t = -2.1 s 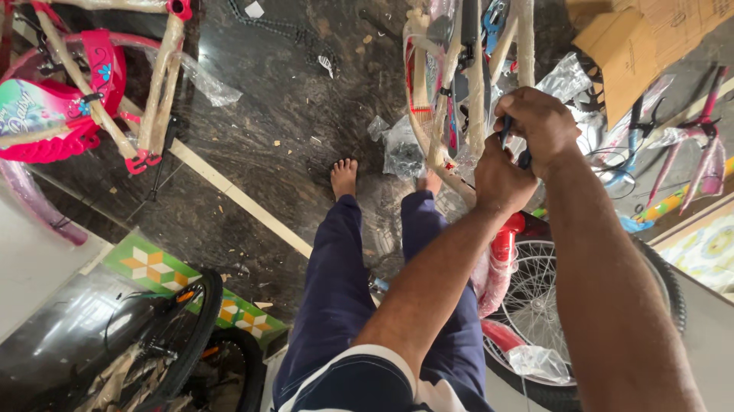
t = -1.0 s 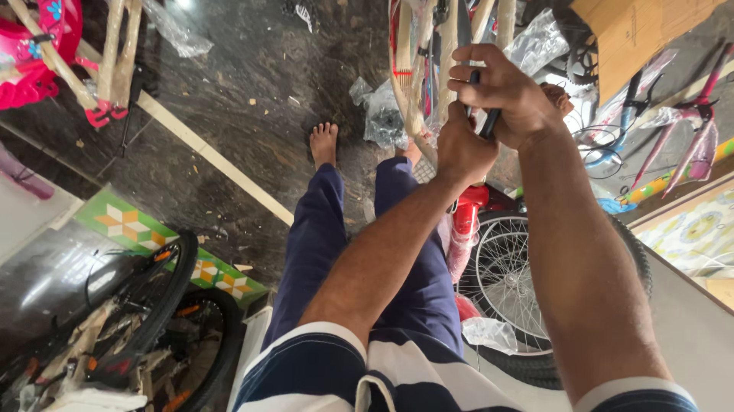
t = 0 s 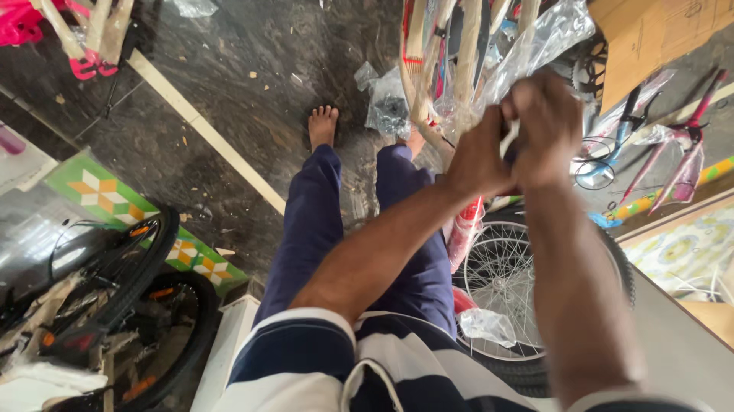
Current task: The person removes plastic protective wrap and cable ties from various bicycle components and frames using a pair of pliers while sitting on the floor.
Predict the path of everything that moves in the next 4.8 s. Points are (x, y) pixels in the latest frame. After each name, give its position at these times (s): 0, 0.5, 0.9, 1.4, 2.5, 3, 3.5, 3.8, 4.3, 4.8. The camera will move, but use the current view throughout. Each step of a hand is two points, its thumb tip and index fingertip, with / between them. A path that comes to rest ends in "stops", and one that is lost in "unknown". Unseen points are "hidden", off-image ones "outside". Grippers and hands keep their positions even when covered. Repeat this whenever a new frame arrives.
black handlebar grip with brake lever: (510, 140) (514, 167) (524, 162) (529, 160) (502, 158) (513, 146) (520, 163) (500, 192) (520, 143) (502, 197)
paper-wrapped red bicycle frame: (461, 63) (442, 54) (420, 65) (414, 66) (391, 63) (402, 63) (395, 62) (390, 49) (405, 61) (390, 55)
left hand: (525, 143)/(506, 115) (531, 179)/(517, 147) (549, 184)/(532, 139) (553, 176)/(534, 138) (524, 150)/(511, 119) (531, 155)/(508, 120) (527, 167)/(511, 141) (519, 194)/(514, 162) (530, 135)/(513, 117) (516, 192)/(510, 166)
right hand: (522, 89)/(510, 105) (513, 196)/(532, 117) (540, 167)/(540, 145) (531, 150)/(529, 128) (498, 138)/(490, 101) (527, 139)/(521, 119) (528, 155)/(537, 144) (507, 193)/(518, 175) (522, 126)/(517, 102) (514, 193)/(527, 181)

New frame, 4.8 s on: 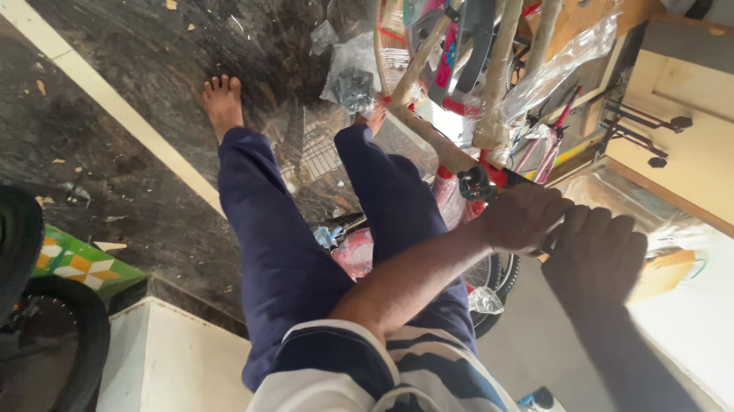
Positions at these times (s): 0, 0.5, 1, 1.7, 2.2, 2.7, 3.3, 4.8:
black handlebar grip with brake lever: (554, 232) (576, 189) (549, 227) (571, 182) (552, 228) (557, 221) (568, 172) (568, 168)
paper-wrapped red bicycle frame: (473, 66) (483, 85) (465, 63) (468, 84) (468, 75) (473, 75) (469, 77) (462, 79)
left hand: (568, 230)/(569, 207) (588, 189)/(564, 159) (569, 224)/(565, 205) (575, 181)/(559, 160) (569, 229)/(561, 202) (563, 219)/(561, 183) (573, 161)/(560, 150) (568, 169)/(548, 146)
right hand: (568, 231)/(584, 223) (597, 191)/(587, 154) (567, 230)/(579, 220) (586, 186)/(593, 161) (563, 230)/(577, 210) (575, 209)/(583, 166) (589, 158)/(587, 140) (576, 156)/(582, 139)

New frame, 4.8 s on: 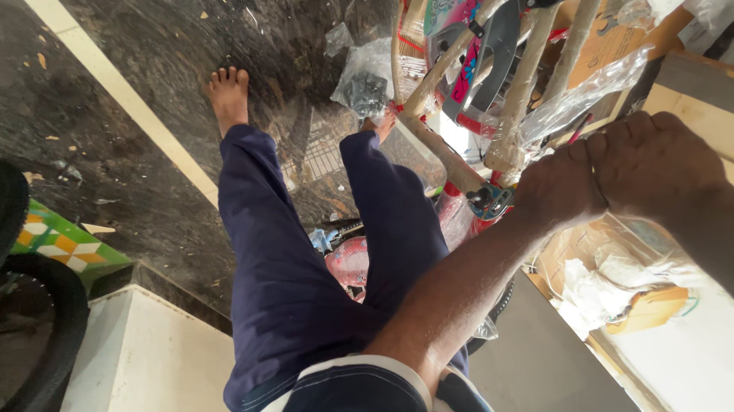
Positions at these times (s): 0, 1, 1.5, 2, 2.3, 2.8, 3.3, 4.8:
black handlebar grip with brake lever: (599, 181) (587, 205) (598, 213) (599, 224) (603, 225) (604, 226) (597, 239) (589, 240)
paper-wrapped red bicycle frame: (491, 78) (490, 96) (496, 96) (495, 91) (498, 88) (499, 90) (505, 93) (505, 80)
left hand: (598, 181)/(578, 155) (597, 203)/(580, 169) (597, 208)/(586, 165) (598, 210)/(594, 163) (598, 214)/(594, 155) (603, 215)/(590, 156) (608, 216)/(591, 162) (596, 239)/(598, 207)
right hand: (609, 169)/(618, 152) (609, 197)/(608, 167) (612, 195)/(606, 153) (615, 195)/(613, 157) (612, 202)/(609, 155) (609, 200)/(608, 157) (611, 216)/(614, 168) (619, 241)/(628, 221)

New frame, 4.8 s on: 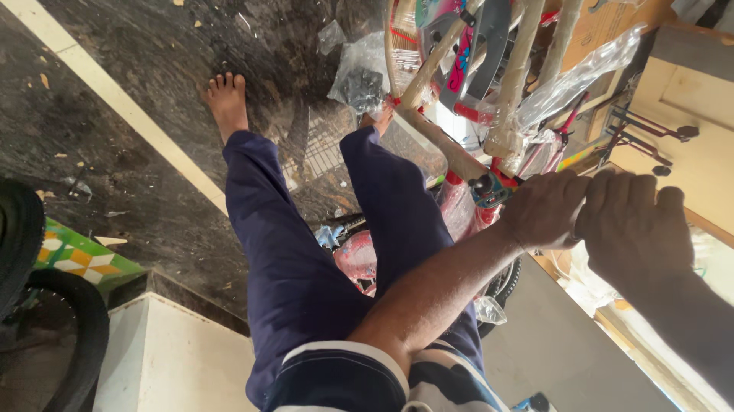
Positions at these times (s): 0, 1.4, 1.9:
black handlebar grip with brake lever: (578, 220) (564, 212) (527, 255)
paper-wrapped red bicycle frame: (486, 69) (477, 78) (472, 75)
left hand: (587, 217)/(586, 187) (571, 209)/(563, 181) (535, 249)/(544, 228)
right hand: (606, 218)/(614, 199) (590, 202)/(594, 190) (545, 250)/(554, 251)

